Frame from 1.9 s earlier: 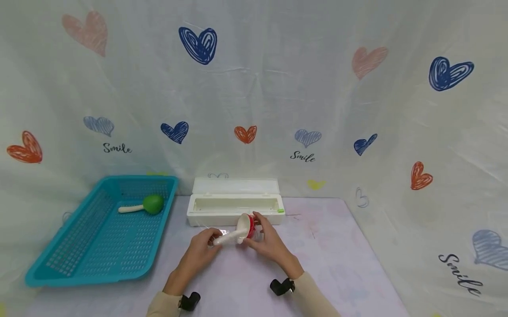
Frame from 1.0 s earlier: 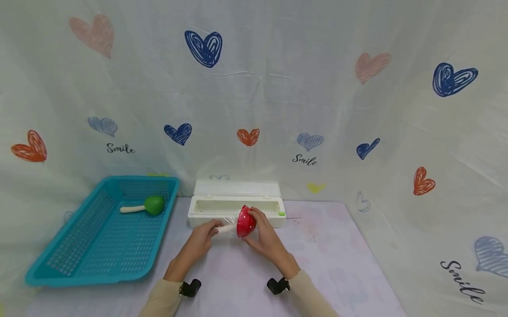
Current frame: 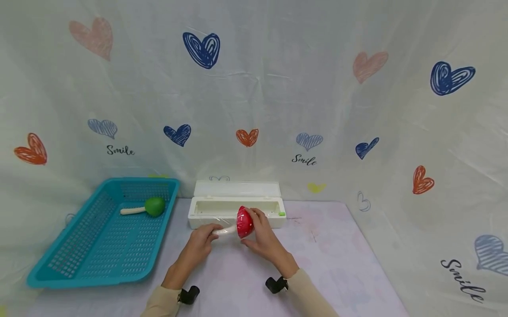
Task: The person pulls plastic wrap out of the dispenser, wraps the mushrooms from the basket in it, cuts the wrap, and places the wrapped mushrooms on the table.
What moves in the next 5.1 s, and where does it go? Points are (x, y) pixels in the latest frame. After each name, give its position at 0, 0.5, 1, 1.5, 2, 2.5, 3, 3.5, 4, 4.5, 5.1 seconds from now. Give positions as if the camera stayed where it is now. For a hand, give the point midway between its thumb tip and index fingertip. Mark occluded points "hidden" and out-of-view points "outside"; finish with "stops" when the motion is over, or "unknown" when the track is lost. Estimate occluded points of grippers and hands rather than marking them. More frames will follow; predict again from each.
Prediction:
red-capped toy mushroom: (241, 225) (243, 217) (246, 211) (246, 204) (250, 201) (248, 226) (244, 236) (239, 237) stops
clear plastic wrap sheet: (226, 225) (229, 221) (231, 216) (231, 211) (234, 207) (232, 229) (230, 233) (227, 237) stops
left hand: (216, 235) (216, 226) (218, 220) (218, 213) (218, 211) (220, 233) (221, 246) (218, 254) (212, 250) (217, 246) (216, 249)
right hand: (240, 228) (241, 220) (242, 214) (243, 207) (248, 205) (249, 231) (242, 237) (237, 236) stops

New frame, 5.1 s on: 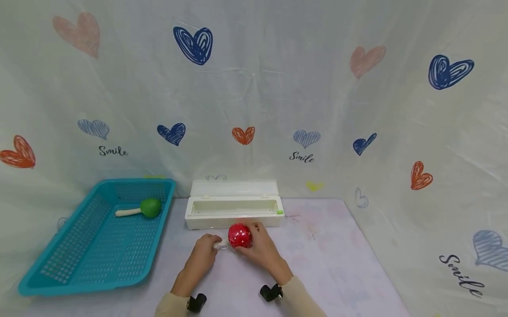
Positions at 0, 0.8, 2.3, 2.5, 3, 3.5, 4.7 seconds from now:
red-capped toy mushroom: (237, 237) (238, 236) (243, 227) (244, 228) (241, 239) (242, 238) (251, 237)
clear plastic wrap sheet: (225, 239) (226, 240) (234, 231) (233, 232) (230, 241) (231, 238) (218, 239)
left hand: (215, 249) (216, 248) (223, 242) (222, 243) (220, 251) (224, 250) (272, 214)
right hand: (235, 238) (235, 237) (245, 227) (244, 229) (242, 243) (259, 225) (272, 212)

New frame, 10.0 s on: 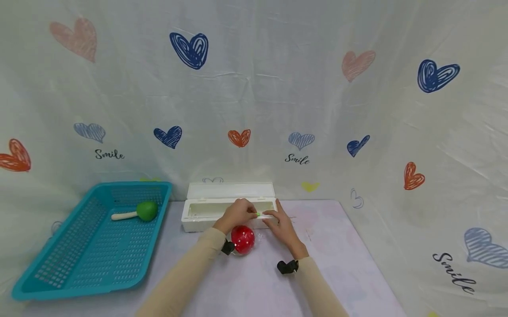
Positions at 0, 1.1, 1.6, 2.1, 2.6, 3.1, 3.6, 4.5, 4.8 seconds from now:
small green slide cutter: (259, 213) (239, 215) (237, 214) (224, 215) (220, 214) (219, 215) (210, 215) (193, 217) (190, 217)
left hand: (254, 218) (236, 219) (233, 220) (221, 219) (219, 217) (217, 218) (210, 218) (195, 218) (190, 218)

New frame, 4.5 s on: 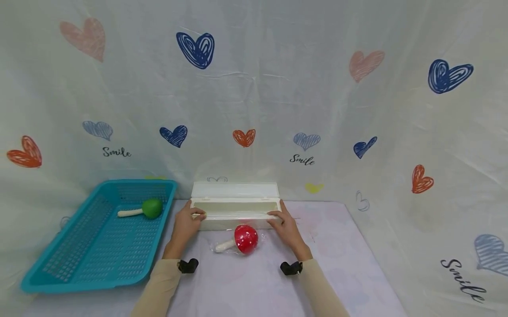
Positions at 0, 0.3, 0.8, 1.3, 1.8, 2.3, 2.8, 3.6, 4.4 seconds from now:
red-capped toy mushroom: (243, 240) (243, 240) (243, 240) (243, 240) (243, 240) (241, 239) (238, 244) (237, 253) (236, 246)
clear plastic wrap sheet: (231, 240) (231, 240) (231, 240) (231, 240) (231, 240) (230, 241) (228, 246) (226, 252) (225, 246)
left hand: (199, 217) (194, 217) (185, 216) (187, 218) (213, 237) (221, 253) (216, 258) (212, 259) (210, 256)
right hand: (265, 219) (265, 219) (266, 219) (266, 220) (252, 231) (242, 243) (242, 246) (247, 248) (247, 242)

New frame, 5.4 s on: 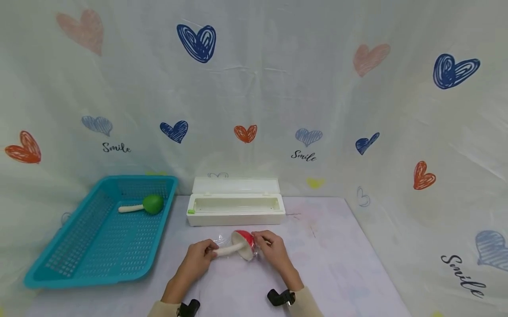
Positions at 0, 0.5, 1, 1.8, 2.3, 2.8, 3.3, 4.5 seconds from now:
red-capped toy mushroom: (240, 246) (240, 247) (238, 243) (239, 242) (240, 240) (241, 236) (244, 238) (278, 233)
clear plastic wrap sheet: (228, 244) (228, 246) (228, 244) (230, 241) (230, 240) (233, 239) (237, 241) (272, 235)
left hand: (214, 254) (216, 258) (214, 254) (213, 253) (216, 249) (216, 247) (218, 252) (255, 247)
right hand: (251, 238) (252, 243) (250, 241) (251, 247) (253, 240) (251, 233) (257, 234) (291, 235)

